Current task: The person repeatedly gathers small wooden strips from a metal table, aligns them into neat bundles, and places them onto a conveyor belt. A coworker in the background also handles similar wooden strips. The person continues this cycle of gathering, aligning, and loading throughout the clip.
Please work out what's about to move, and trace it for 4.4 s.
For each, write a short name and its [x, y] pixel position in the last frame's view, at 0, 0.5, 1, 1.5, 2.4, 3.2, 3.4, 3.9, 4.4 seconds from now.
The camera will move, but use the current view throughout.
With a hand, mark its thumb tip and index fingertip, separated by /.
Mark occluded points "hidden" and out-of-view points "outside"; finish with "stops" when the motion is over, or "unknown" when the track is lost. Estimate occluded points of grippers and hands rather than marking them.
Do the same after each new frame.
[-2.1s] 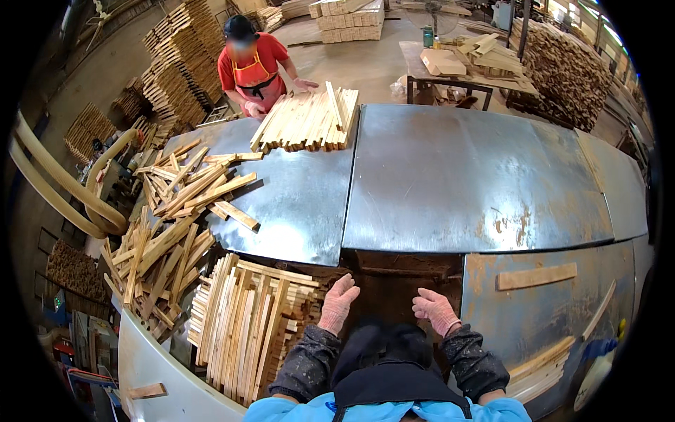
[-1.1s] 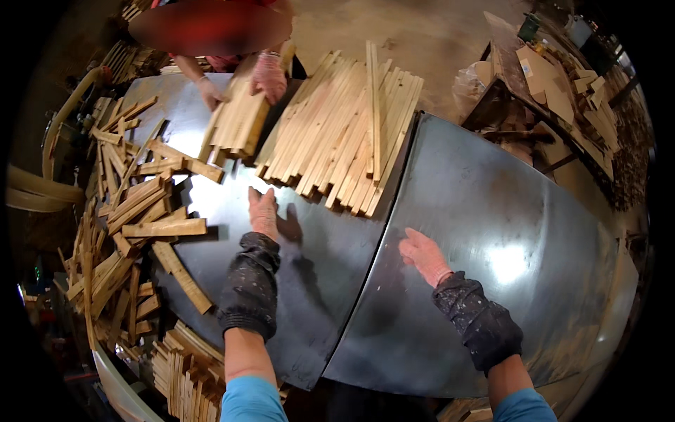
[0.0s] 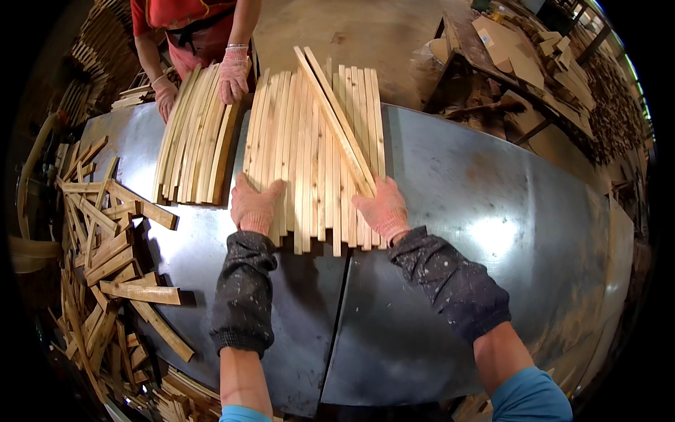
bundle of pale wooden strips: [311, 158] [374, 282] [419, 380] [420, 384] outside outside outside outside hidden
knotty wooden strip: [343, 118] [414, 252] [449, 362] [450, 365] [429, 421] hidden hidden hidden hidden
pair of narrow wooden strips: [334, 121] [402, 252] [439, 362] [438, 364] [410, 418] outside outside outside hidden
left hand: [281, 186]/[239, 175] [344, 329]/[296, 311] [366, 406]/[356, 400] [370, 397]/[374, 387] outside unknown
right hand: [357, 199]/[374, 171] [416, 337]/[430, 307] [444, 413]/[454, 390] [470, 371]/[484, 350] [451, 419]/[454, 398] outside outside outside unknown

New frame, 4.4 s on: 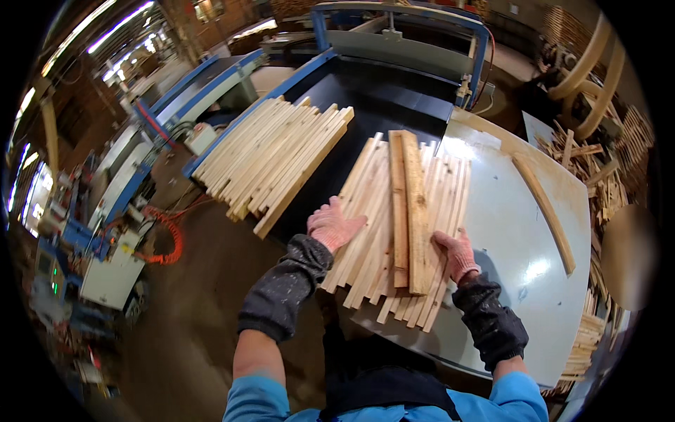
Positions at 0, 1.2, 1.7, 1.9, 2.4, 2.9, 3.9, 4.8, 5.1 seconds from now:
bundle of pale wooden strips: [387, 232] [359, 206] stops
knotty wooden strip: [418, 211] [462, 241] [523, 255] [525, 250] [530, 262] stops
pair of narrow wooden strips: [400, 209] [364, 177] [471, 222] [483, 232] [492, 244] [492, 234] [484, 231] [480, 229] [477, 241]
flat brown wooden slat: [547, 211] [547, 211] [547, 211] [547, 211] [547, 211] [547, 211] [547, 211] [563, 230] [531, 251]
left hand: [364, 220]/[333, 203] [365, 203]/[360, 183] [471, 237]/[471, 222] [479, 257]/[473, 222] [235, 146]/[209, 133] [199, 144]/[187, 133] [460, 254]/[451, 226] [468, 255]/[462, 240] [470, 267]/[466, 259]
right hand: [438, 233]/[447, 221] [461, 238]/[464, 239] [522, 257]/[525, 262] [524, 258]/[527, 263] [542, 254]/[553, 246] [469, 251]/[487, 259] [547, 270]/[564, 261] [572, 272]/[552, 274] [534, 306]/[507, 287]

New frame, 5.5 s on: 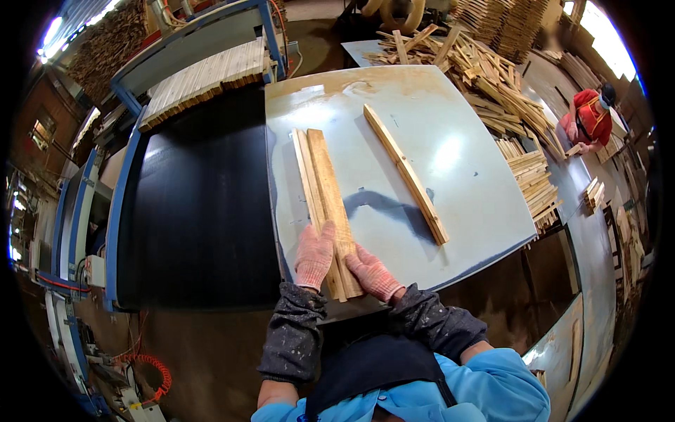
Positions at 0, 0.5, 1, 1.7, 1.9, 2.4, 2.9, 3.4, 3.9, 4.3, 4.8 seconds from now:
knotty wooden strip: [406, 172] [402, 160] [398, 113] stops
pair of narrow wooden strips: [313, 211] [317, 206] [307, 212] [339, 202] [377, 163] [377, 163] [377, 163] [377, 163] [377, 163] [377, 163] [297, 207]
flat brown wooden slat: [333, 211] [333, 208] [311, 214] [343, 207] [371, 171] [371, 171] [371, 171] [371, 171] [371, 171] [371, 171] [307, 205]
bundle of mixed-tone wooden strips: [530, 181] [530, 181] [530, 181] [530, 181] [530, 181] [522, 192] [536, 184] [588, 154] [553, 128] [424, 220] [396, 227]
left hand: [336, 230]/[320, 230] [349, 239]/[325, 230] [336, 257]/[304, 233] [355, 212]/[326, 172] [467, 157]/[460, 135] [504, 166]/[489, 150] [525, 171]/[515, 163] [578, 148]/[572, 130] [542, 137]/[514, 93] [399, 232]/[372, 215] [353, 217]/[324, 233]
right hand: [344, 253]/[343, 239] [427, 211]/[432, 200] [437, 140]/[431, 131] [526, 198]/[538, 181] [541, 222]/[548, 224] [529, 218]/[530, 229] [532, 212]/[539, 220] [590, 197]/[597, 193] [566, 156]/[565, 142] [456, 211]/[460, 184] [427, 210]/[433, 197]

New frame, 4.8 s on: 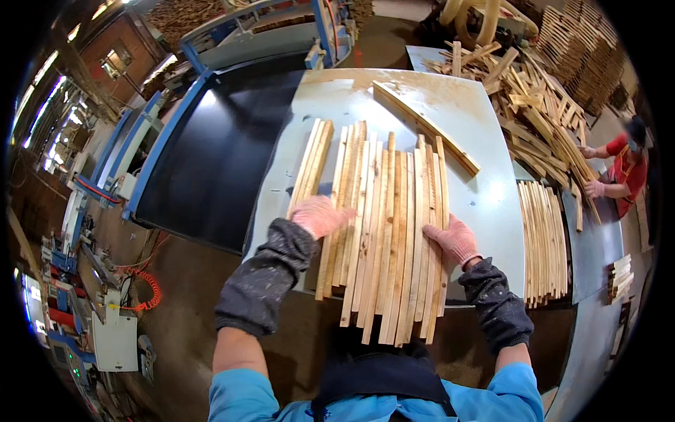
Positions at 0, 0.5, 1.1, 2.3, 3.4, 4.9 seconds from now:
pair of narrow wooden strips: [305, 185] [265, 187] [231, 192] hidden hidden hidden
flat brown wooden slat: [316, 187] [278, 188] [244, 192] hidden hidden hidden
bundle of mixed-tone wooden strips: [386, 232] [327, 223] [307, 221] [172, 176] stops
bundle of tan wooden strips: [542, 243] [542, 243] [542, 243] [542, 243] [565, 234] [569, 286]
left hand: [350, 209]/[323, 216] [277, 201]/[261, 188] [275, 203]/[249, 192] [290, 192]/[293, 167] [528, 287]/[515, 267] [535, 332]/[521, 316]
right hand: [425, 227]/[440, 219] [357, 215]/[373, 207] [323, 221]/[338, 208] [406, 330]/[415, 306] [565, 274]/[573, 270] [563, 307]/[562, 291]

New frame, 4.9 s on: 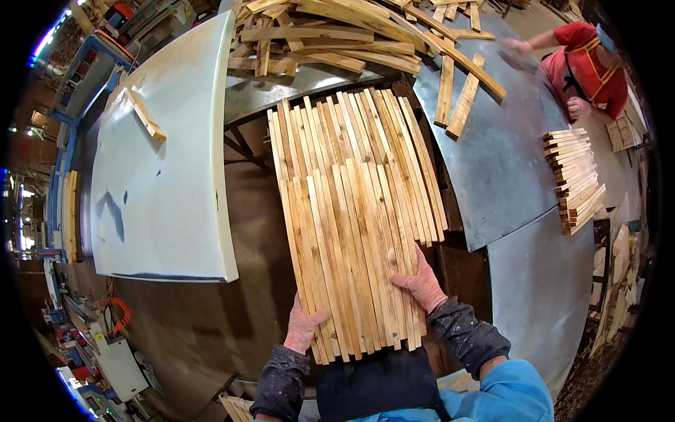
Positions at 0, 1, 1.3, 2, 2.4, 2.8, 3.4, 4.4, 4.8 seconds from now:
bundle of tan wooden strips: [351, 258] [172, 283] [160, 266] [100, 222] [91, 219] [87, 220] stops
wide bundle of wooden strips: [353, 132] [353, 132] [353, 132] [353, 132] [353, 132] [353, 132] [353, 132] [344, 186] [338, 186]
left hand: [330, 312]/[311, 286] [164, 325]/[159, 293] [144, 293]/[144, 275] [96, 230]/[91, 231] [88, 224]/[82, 223] [84, 223]/[79, 221] [170, 334]/[184, 331] [304, 241]/[302, 232] [301, 229]/[290, 228]
right hand: [392, 278]/[408, 244] [203, 289]/[206, 243] [179, 264]/[181, 232] [104, 222]/[107, 208] [96, 221]/[107, 204] [90, 232]/[100, 215] [190, 344]/[204, 332] [377, 263]/[399, 251] [394, 192]/[412, 186]

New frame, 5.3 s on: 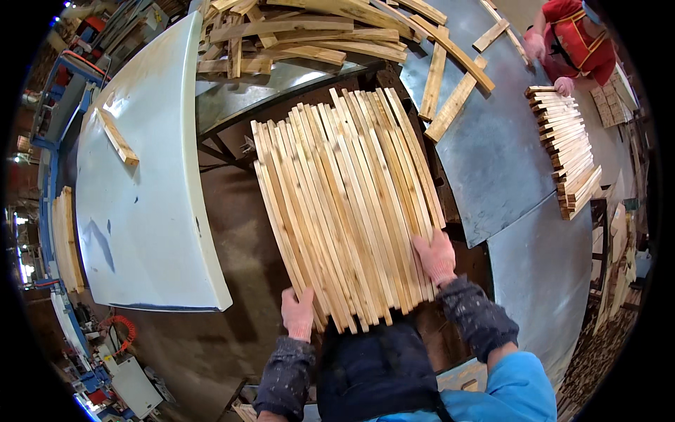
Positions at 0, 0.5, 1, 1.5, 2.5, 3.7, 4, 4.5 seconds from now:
wide bundle of wooden strips: [353, 222] [344, 257] [376, 304] [158, 336] [62, 255] [65, 245] [67, 246] [85, 229]
left hand: [309, 285]/[298, 286] [324, 301]/[319, 287] [347, 321]/[339, 293] [199, 348]/[198, 320] [89, 246]/[86, 244] [87, 246]/[82, 230] [88, 249]/[85, 234] [65, 278]/[65, 277]
right hand: [416, 238]/[429, 233] [422, 256]/[421, 250] [476, 263]/[467, 250] [336, 268]/[334, 245] [103, 235]/[113, 215] [79, 215]/[78, 196] [86, 210]/[83, 190] [86, 211]/[85, 195]

